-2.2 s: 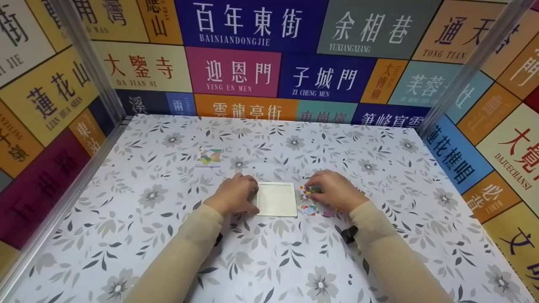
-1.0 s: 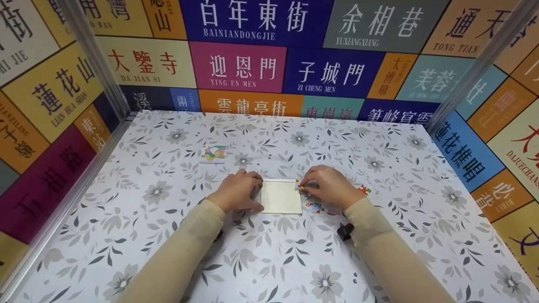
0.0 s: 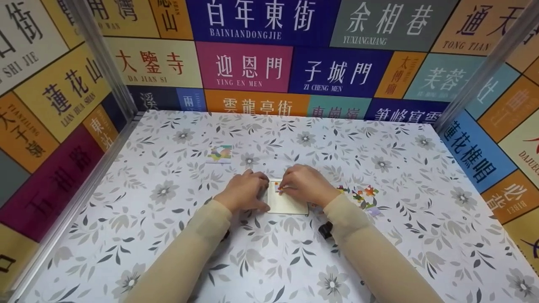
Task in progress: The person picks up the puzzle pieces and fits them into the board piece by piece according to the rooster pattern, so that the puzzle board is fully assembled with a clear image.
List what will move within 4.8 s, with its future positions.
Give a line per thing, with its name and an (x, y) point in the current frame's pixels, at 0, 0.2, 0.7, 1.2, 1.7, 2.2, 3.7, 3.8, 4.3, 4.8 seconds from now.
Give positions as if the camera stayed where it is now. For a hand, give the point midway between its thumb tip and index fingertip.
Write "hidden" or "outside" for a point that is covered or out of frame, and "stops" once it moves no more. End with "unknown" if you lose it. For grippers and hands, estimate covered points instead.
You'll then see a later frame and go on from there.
right hand: (285, 186) (285, 185) (283, 184) (284, 183) (300, 181) (314, 181) (332, 191) (331, 193) (329, 203) (328, 207)

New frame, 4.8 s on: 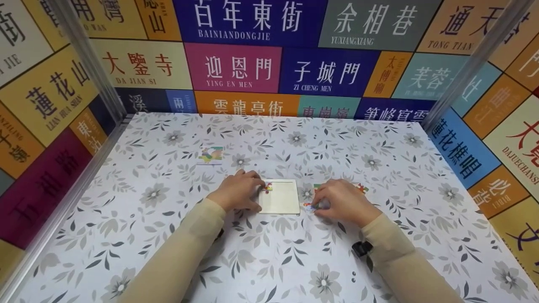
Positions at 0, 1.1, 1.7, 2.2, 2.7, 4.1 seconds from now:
light blue puzzle piece: (312, 205) (308, 198) (297, 190) (284, 187) (276, 186) (277, 187)
right hand: (319, 206) (317, 197) (305, 187) (294, 184) (288, 184) (280, 184)

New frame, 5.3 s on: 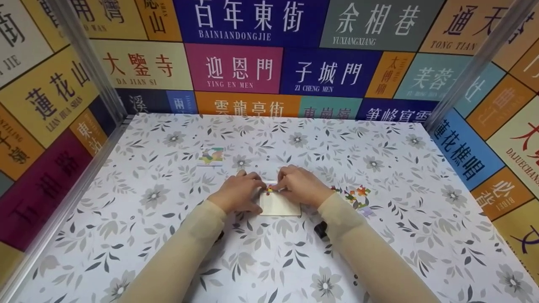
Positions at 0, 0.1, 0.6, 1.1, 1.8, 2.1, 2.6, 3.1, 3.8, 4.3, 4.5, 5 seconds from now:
green and orange puzzle piece: hidden hidden hidden hidden (321, 186) (322, 188) (322, 191) (322, 190) (320, 190) (312, 190) (308, 187) (294, 188)
right hand: (281, 187) (281, 188) (283, 186) (299, 180) (317, 184) (324, 186) (327, 188) (328, 188) (326, 186) (319, 186) (314, 186) (302, 185)

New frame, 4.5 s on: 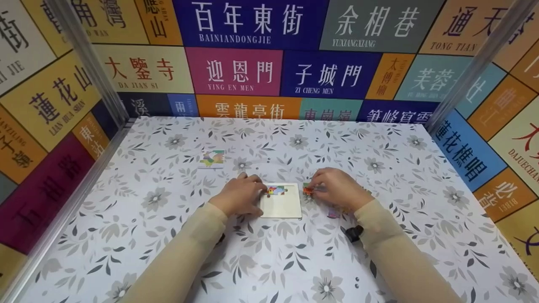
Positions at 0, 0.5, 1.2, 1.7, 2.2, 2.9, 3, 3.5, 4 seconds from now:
green and orange puzzle piece: (308, 189) (295, 190) (290, 191) stops
right hand: (315, 188) (303, 187) (298, 189) (295, 191) (299, 191) (319, 188) (322, 188) (332, 188) (339, 190)

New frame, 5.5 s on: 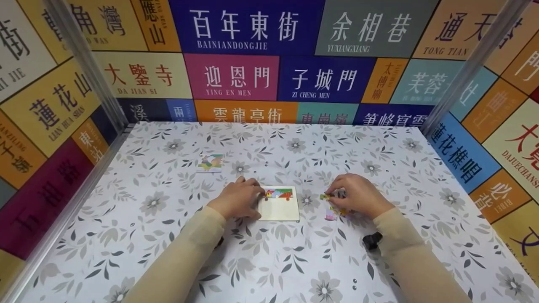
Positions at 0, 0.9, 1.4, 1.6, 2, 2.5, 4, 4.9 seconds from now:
olive green and purple puzzle piece: (326, 197) (316, 200) (309, 200) (307, 201) (299, 201) (285, 203) (268, 205) (267, 203)
right hand: (332, 193) (324, 196) (318, 196) (315, 196) (306, 197) (292, 198) (274, 201) (276, 198)

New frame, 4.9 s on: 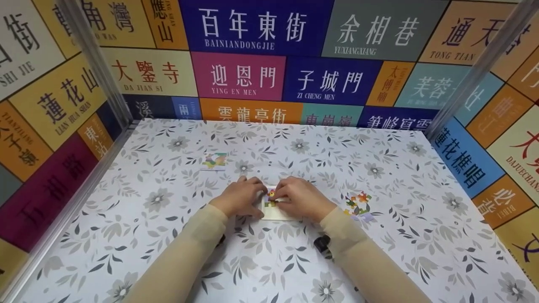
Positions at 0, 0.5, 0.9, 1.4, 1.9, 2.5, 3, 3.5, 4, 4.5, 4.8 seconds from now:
right hand: (279, 198) (294, 196) (310, 195) (324, 191) (334, 190) (346, 191) (354, 193) (359, 196) (358, 196) (357, 197) (353, 197)

